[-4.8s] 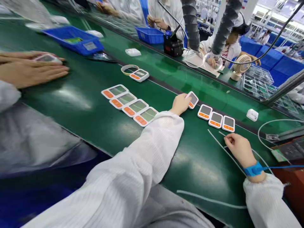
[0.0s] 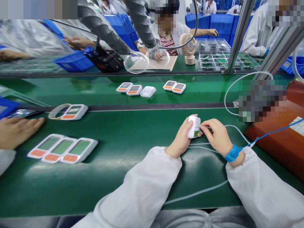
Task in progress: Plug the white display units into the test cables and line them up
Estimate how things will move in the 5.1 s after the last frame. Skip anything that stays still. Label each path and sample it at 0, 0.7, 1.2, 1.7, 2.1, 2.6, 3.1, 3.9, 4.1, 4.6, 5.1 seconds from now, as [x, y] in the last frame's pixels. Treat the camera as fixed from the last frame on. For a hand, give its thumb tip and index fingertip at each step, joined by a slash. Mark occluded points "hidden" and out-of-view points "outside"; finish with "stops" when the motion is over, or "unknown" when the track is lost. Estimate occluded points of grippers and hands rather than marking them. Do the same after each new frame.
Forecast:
white display unit with orange buttons: [194, 127] [197, 129] [196, 128] [197, 128] [197, 127] [200, 121] stops
thin translucent test cable: [232, 127] [229, 126] [230, 127] [229, 127] [229, 127] [228, 128] [226, 127] stops
left hand: [194, 118]/[197, 114] [197, 121]/[202, 117] [196, 120]/[201, 116] [198, 122]/[202, 117] [199, 123]/[197, 113] [201, 126]/[198, 113] [202, 128]/[197, 111] stops
right hand: [203, 125]/[201, 128] [202, 127]/[201, 132] [203, 127]/[202, 130] [202, 128]/[201, 132] [204, 126]/[203, 126] [205, 125]/[204, 113] stops

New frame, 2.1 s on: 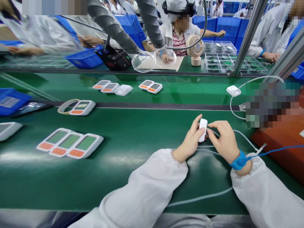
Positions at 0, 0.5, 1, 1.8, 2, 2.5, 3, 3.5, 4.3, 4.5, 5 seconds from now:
white display unit with orange buttons: [203, 130] [206, 123] [206, 124] [206, 124] [206, 124] [206, 124] [206, 124] [206, 124] [217, 113] stops
white display unit with orange buttons: [85, 146] [85, 146] [85, 146] [85, 146] [85, 146] [85, 146] [85, 146] [85, 146] [85, 146] [85, 146] [123, 138]
thin translucent test cable: [238, 132] [236, 132] [235, 132] [235, 132] [235, 132] [235, 132] [235, 132] [236, 133] [248, 144] [239, 131] [239, 131]
thin translucent test cable: [206, 146] [206, 146] [206, 146] [206, 146] [206, 146] [206, 146] [206, 146] [206, 146] [206, 146] [206, 146] [187, 154]
left hand: [205, 126]/[202, 116] [208, 129]/[204, 115] [209, 131]/[203, 113] [209, 131]/[203, 114] [209, 132]/[203, 114] [209, 132]/[203, 114] [209, 132]/[203, 114] [209, 132]/[204, 114] [199, 145]/[202, 144] [147, 134]/[146, 127] [134, 137]/[124, 130]
right hand: [211, 129]/[209, 129] [211, 127]/[210, 115] [211, 129]/[210, 115] [210, 129]/[210, 116] [210, 129]/[210, 116] [210, 129]/[210, 116] [210, 129]/[210, 116] [211, 128]/[211, 115] [215, 126]/[214, 119] [196, 148]/[197, 145] [196, 151]/[193, 150]

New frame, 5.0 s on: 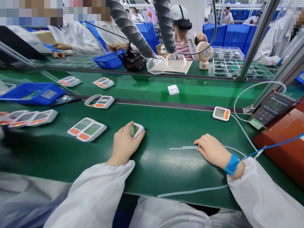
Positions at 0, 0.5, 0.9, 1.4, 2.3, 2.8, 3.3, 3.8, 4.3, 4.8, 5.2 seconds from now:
white display unit with orange buttons: [136, 130] [199, 124] [202, 129] [201, 130] [202, 131] [202, 132] [200, 131] [207, 126] stops
thin translucent test cable: [191, 147] [207, 124] [211, 130] [209, 131] [236, 147] [236, 147] [208, 130] [236, 147] stops
left hand: [145, 131]/[137, 124] [198, 116]/[201, 113] [203, 123]/[207, 120] [203, 124]/[207, 120] [203, 125]/[209, 122] [204, 125]/[209, 122] [201, 124]/[202, 117] [209, 131]/[203, 117] [211, 135]/[205, 116] stops
right hand: [199, 149]/[196, 147] [215, 130]/[206, 123] [209, 130]/[208, 132] [208, 131]/[206, 132] [207, 131]/[207, 135] [208, 132]/[207, 136] [210, 130]/[208, 129] [212, 129]/[212, 118] stops

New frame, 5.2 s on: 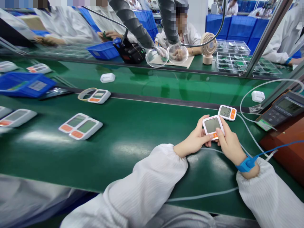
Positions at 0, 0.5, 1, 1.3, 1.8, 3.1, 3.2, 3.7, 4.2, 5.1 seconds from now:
white display unit with orange buttons: [85, 129] [85, 129] [85, 129] [85, 129] [85, 129] [113, 124] [118, 120] [214, 136] [207, 133] [208, 134]
thin translucent test cable: [246, 151] [246, 151] [246, 151] [246, 151] [231, 128] [234, 123] stops
thin translucent test cable: [211, 149] [211, 149] [211, 149] [211, 149] [211, 149] [200, 135] [202, 135] [228, 137] [220, 130] [226, 140]
left hand: [217, 135]/[209, 116] [217, 135]/[210, 117] [217, 136]/[209, 117] [218, 136]/[209, 117] [212, 130]/[208, 118] [129, 123]/[115, 122] [129, 121]/[111, 122] [202, 133]/[204, 119] [202, 129]/[206, 122] [203, 129]/[208, 122]
right hand: [217, 129]/[218, 117] [217, 129]/[218, 117] [217, 129]/[217, 117] [217, 129]/[217, 117] [216, 129]/[217, 118] [206, 143]/[194, 133] [210, 142]/[195, 133] [216, 132]/[217, 137] [220, 131]/[215, 129] [213, 135]/[212, 137]

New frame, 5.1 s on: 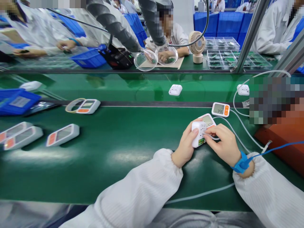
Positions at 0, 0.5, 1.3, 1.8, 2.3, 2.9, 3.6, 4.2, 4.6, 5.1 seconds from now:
white display unit with orange buttons: [199, 134] [200, 135] [200, 135] [200, 135] [200, 136] [200, 129] [204, 127] stops
thin translucent test cable: [215, 138] [215, 139] [216, 139] [215, 140] [214, 141] [225, 131] [224, 126] stops
left hand: [197, 128]/[201, 121] [199, 131]/[205, 122] [200, 130]/[205, 122] [200, 130]/[205, 121] [202, 133]/[204, 124] [200, 126]/[199, 118] [207, 135]/[201, 114] stops
right hand: [206, 133]/[206, 136] [207, 133]/[207, 138] [207, 134]/[207, 138] [207, 134]/[205, 139] [206, 135]/[205, 140] [204, 137]/[206, 118] [209, 131]/[210, 115] stops

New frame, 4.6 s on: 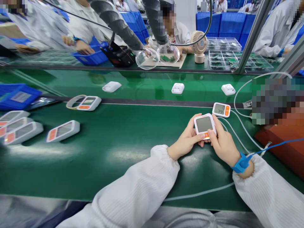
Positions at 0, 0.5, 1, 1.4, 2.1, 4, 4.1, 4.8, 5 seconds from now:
white display unit with orange buttons: [205, 127] [205, 127] [205, 127] [205, 127] [205, 127] [231, 127] stops
white display unit with orange buttons: [63, 131] [63, 131] [63, 131] [63, 131] [63, 131] [146, 131] [150, 132] [207, 143] [198, 138]
thin translucent test cable: [225, 127] [225, 127] [225, 127] [225, 127] [225, 127] [244, 146] stops
thin translucent test cable: [199, 194] [199, 194] [199, 194] [199, 194] [199, 194] [204, 141] [206, 136] [228, 174] [224, 170]
left hand: [207, 135]/[202, 114] [207, 135]/[202, 114] [207, 135]/[202, 114] [208, 135]/[201, 114] [208, 136]/[202, 115] [153, 138]/[151, 127] unknown
right hand: [210, 131]/[211, 115] [210, 131]/[211, 115] [210, 131]/[211, 115] [209, 131]/[211, 115] [210, 131]/[211, 116] [208, 150]/[199, 130] [209, 145]/[201, 131] [214, 136]/[208, 136] [209, 137]/[207, 140]

